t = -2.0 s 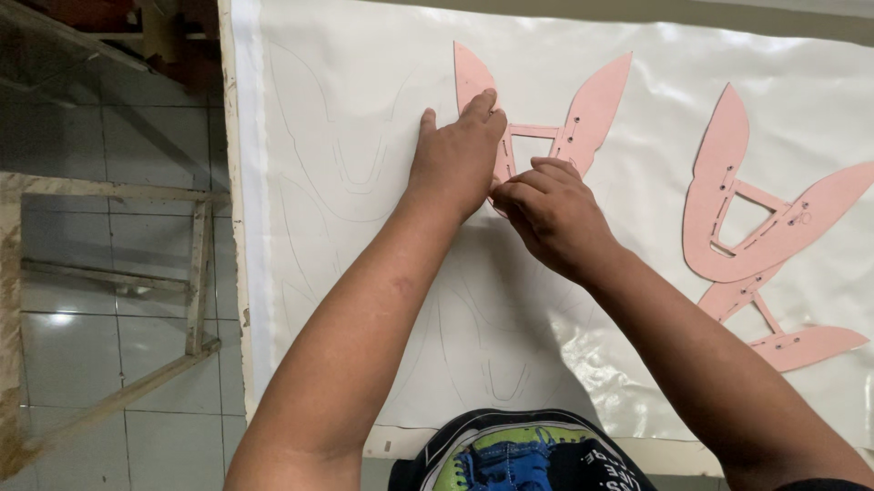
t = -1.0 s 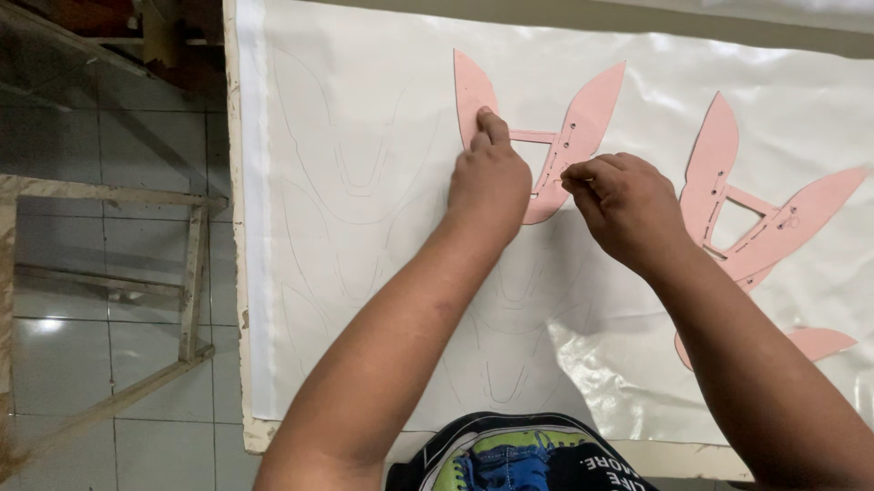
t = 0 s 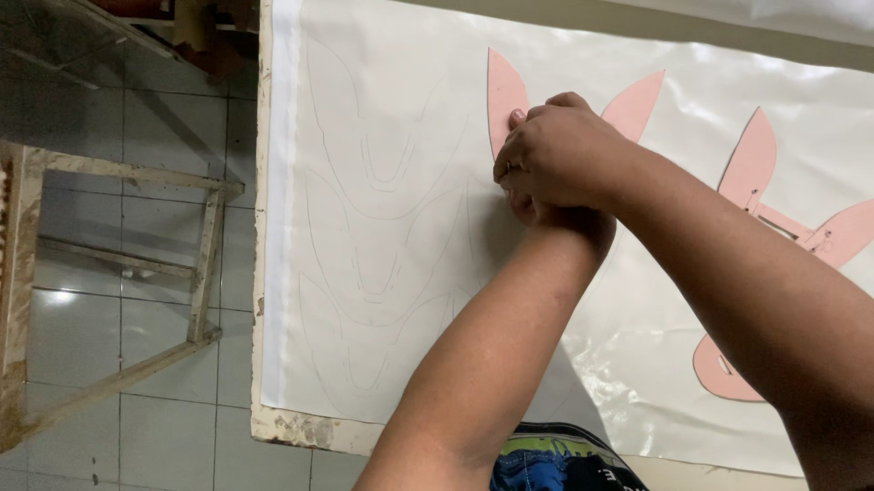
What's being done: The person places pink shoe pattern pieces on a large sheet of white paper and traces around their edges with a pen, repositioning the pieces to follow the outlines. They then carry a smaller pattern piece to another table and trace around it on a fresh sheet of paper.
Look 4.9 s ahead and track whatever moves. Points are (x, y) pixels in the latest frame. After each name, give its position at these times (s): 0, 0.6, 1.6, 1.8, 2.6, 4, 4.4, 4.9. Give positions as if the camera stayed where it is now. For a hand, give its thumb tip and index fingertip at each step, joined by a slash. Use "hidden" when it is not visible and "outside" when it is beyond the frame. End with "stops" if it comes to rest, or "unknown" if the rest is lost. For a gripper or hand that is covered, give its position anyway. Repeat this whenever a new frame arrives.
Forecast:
thin gold pen: (511, 166) hidden (614, 136) (607, 144) (592, 176) (548, 193) (543, 178) (545, 155)
left hand: (602, 159)/(566, 111) (580, 183)/(568, 136) (515, 193)/(524, 150) (511, 186)/(525, 150) (508, 185)/(520, 155) (522, 207)/(516, 144) (523, 208)/(513, 152) (522, 209)/(512, 157)
right hand: (520, 188)/(519, 194) (507, 156)/(503, 162) (609, 139)/(613, 135) (602, 147)/(607, 143) (596, 179)/(598, 174) (556, 196)/(552, 188) (553, 186)/(550, 179) (556, 160)/(552, 150)

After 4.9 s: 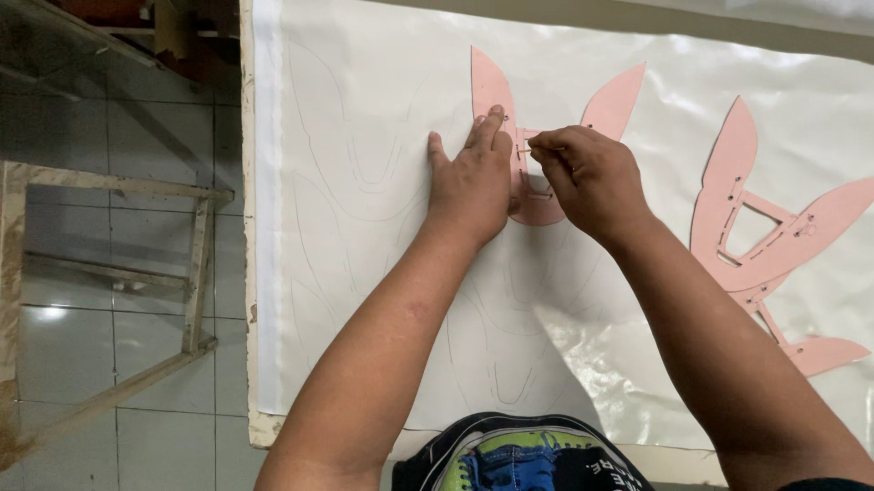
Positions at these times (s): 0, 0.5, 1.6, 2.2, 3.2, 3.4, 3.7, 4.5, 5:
pink U-shaped shoe pattern: (530, 135) (530, 135) (530, 135) (530, 135) (540, 190) (436, 255) (418, 282) (426, 290) (462, 330)
thin gold pen: (531, 149) (528, 136) (648, 104) (619, 130) (661, 200) (620, 232) (576, 222) (643, 291) hidden
left hand: (512, 203)/(499, 152) (514, 203)/(498, 145) (495, 180)/(537, 124) (509, 174)/(557, 134) (504, 253)/(514, 192) (468, 318)/(424, 259) (449, 337)/(411, 287) (452, 344)/(422, 291) (460, 374)/(460, 328)
right hand: (542, 153)/(538, 144) (537, 140)/(535, 134) (638, 99)/(644, 95) (609, 128)/(606, 124) (640, 194)/(643, 189) (598, 224)/(603, 218) (555, 218)/(560, 217) (624, 287)/(607, 271) (626, 397)/(652, 365)

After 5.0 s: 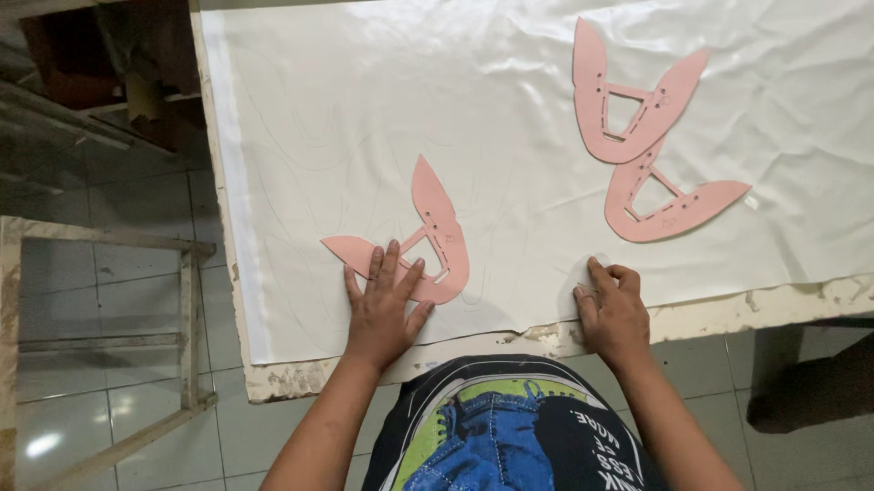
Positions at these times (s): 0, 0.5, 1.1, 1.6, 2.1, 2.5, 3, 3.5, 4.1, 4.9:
pink U-shaped shoe pattern: (412, 241) (390, 247) (490, 237) (488, 237) (488, 237) (455, 190) (438, 166) (438, 166) hidden hidden
thin gold pen: hidden hidden hidden (701, 270) (562, 272) (473, 257) (366, 239) (335, 212) (62, 392) hidden
left hand: (431, 305)/(421, 263) (419, 320)/(409, 285) (491, 317)/(484, 277) (470, 305)/(441, 274) (446, 335)/(419, 309) (342, 353)/(319, 324) (300, 347)/(303, 327) (179, 366)/(165, 354) outside outside
right hand: (579, 292)/(593, 260) (580, 280)/(590, 249) (679, 277)/(690, 250) (692, 266)/(693, 250) (556, 279)/(548, 256) (475, 240)/(474, 218) (359, 254)/(352, 222) (324, 231)/(329, 204) (52, 416)/(68, 391) (13, 441)/(16, 409)

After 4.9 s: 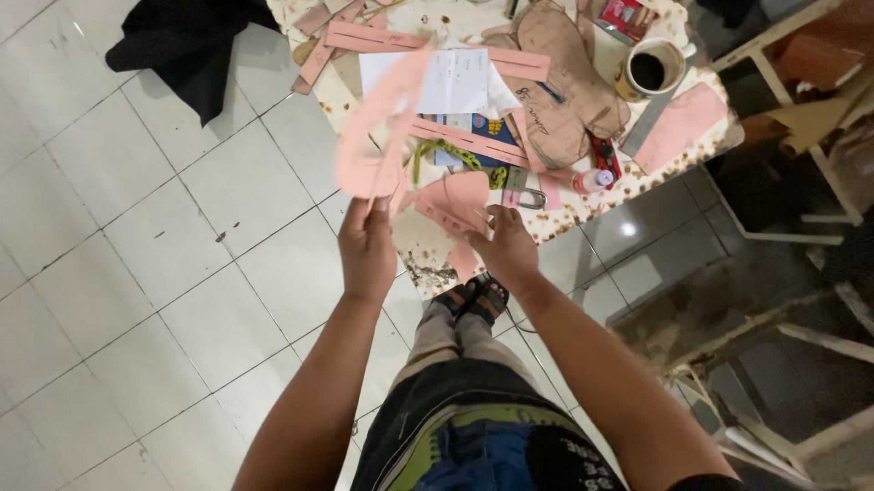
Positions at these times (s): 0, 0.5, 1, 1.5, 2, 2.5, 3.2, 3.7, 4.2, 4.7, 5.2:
thin gold pen: hidden hidden (565, 217) (522, 228) (504, 244) (486, 222) (459, 190) (487, 218) (493, 335) (499, 470) outside
bunch of pink U-shaped patterns: (382, 130) (319, 194) (433, 191) (491, 174) stops
small pink tongue pattern: (467, 195) (516, 185) (549, 184) (503, 200) (492, 209) (460, 169) (443, 158) (475, 172) stops
small pink tongue pattern: outside outside outside outside outside (400, 25) (417, 120) (412, 141) (423, 214) (498, 404) outside
left hand: (382, 201)/(388, 182) (338, 239)/(331, 231) (418, 220)/(417, 213) (410, 140)/(410, 136) (380, 13)/outside (389, 63)/(401, 57) (406, 151)/(418, 144) (398, 160)/(404, 162) (406, 218)/(412, 219) (468, 373)/(470, 374) outside
right hand: (472, 235)/(490, 211) (512, 213)/(522, 224) (542, 210)/(551, 213) (505, 222)/(511, 226) (485, 238)/(495, 240) (464, 199)/(468, 198) (438, 190)/(441, 190) (469, 206)/(482, 211) (450, 239)/(450, 236) (506, 469)/(517, 446) outside

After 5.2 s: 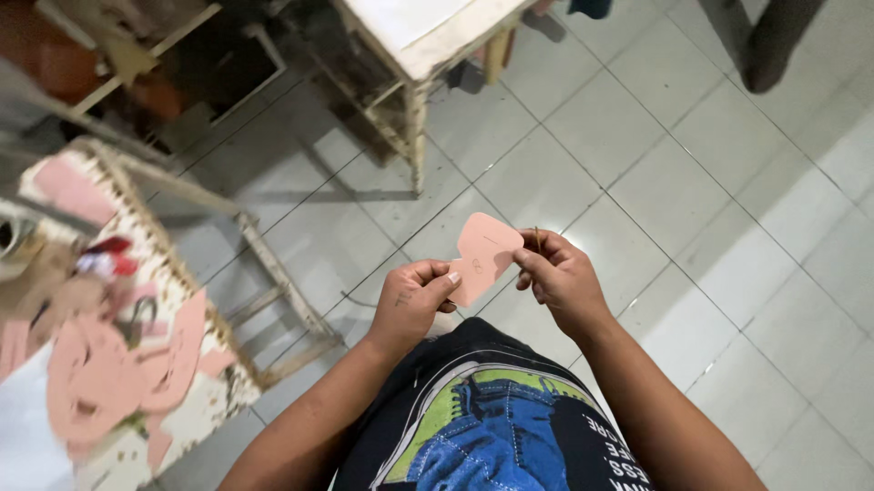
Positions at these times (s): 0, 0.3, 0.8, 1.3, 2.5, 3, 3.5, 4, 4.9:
thin gold pen: (537, 240) (590, 165) (726, 71) outside outside hidden hidden hidden outside
small pink tongue pattern: (482, 256) (531, 176) (667, 43) outside outside stops
left hand: (454, 276)/(463, 277) (493, 199)/(505, 202) (538, 19)/(536, 14) outside outside outside outside outside outside
right hand: (520, 251)/(510, 242) (562, 176)/(558, 173) (692, 65)/(690, 64) outside outside outside outside outside outside

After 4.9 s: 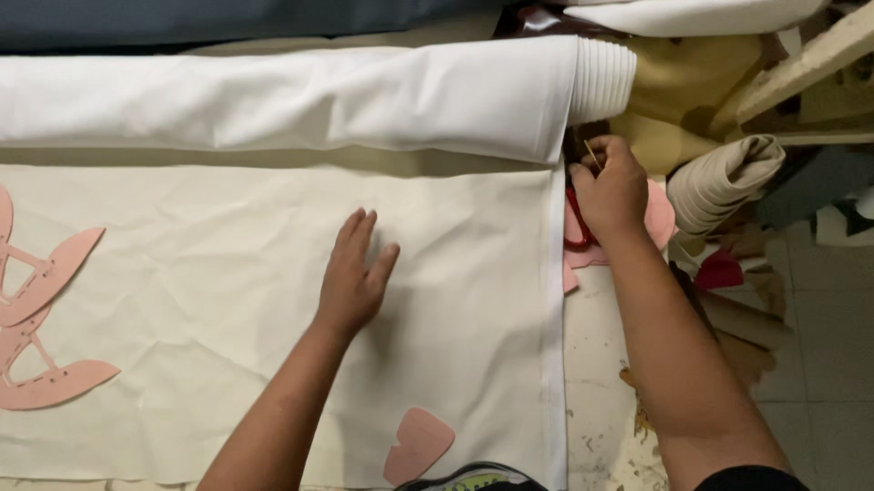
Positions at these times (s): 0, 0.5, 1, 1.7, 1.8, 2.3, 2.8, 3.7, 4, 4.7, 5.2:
thin gold pen: (593, 155) hidden hidden hidden hidden hidden (556, 386) hidden hidden hidden hidden
small pink tongue pattern: (418, 445) (428, 423) (425, 430) (506, 414) (505, 415) (510, 419) (525, 430) (514, 419) stops
left hand: (393, 250)/(372, 217) (430, 437)/(419, 386) (419, 452)/(429, 400) (494, 425)/(500, 387) (493, 430)/(499, 391) (503, 443)/(499, 388) (498, 442)/(486, 381) (493, 442)/(501, 397) stops
right hand: (576, 167)/(594, 148) (528, 388)/(533, 350) (551, 467)/(558, 438) (554, 465)/(555, 435) (555, 462)/(556, 436) (545, 451)/(544, 431) (540, 413)/(545, 387) (544, 465)/(542, 447) (552, 460)/(546, 441) stops

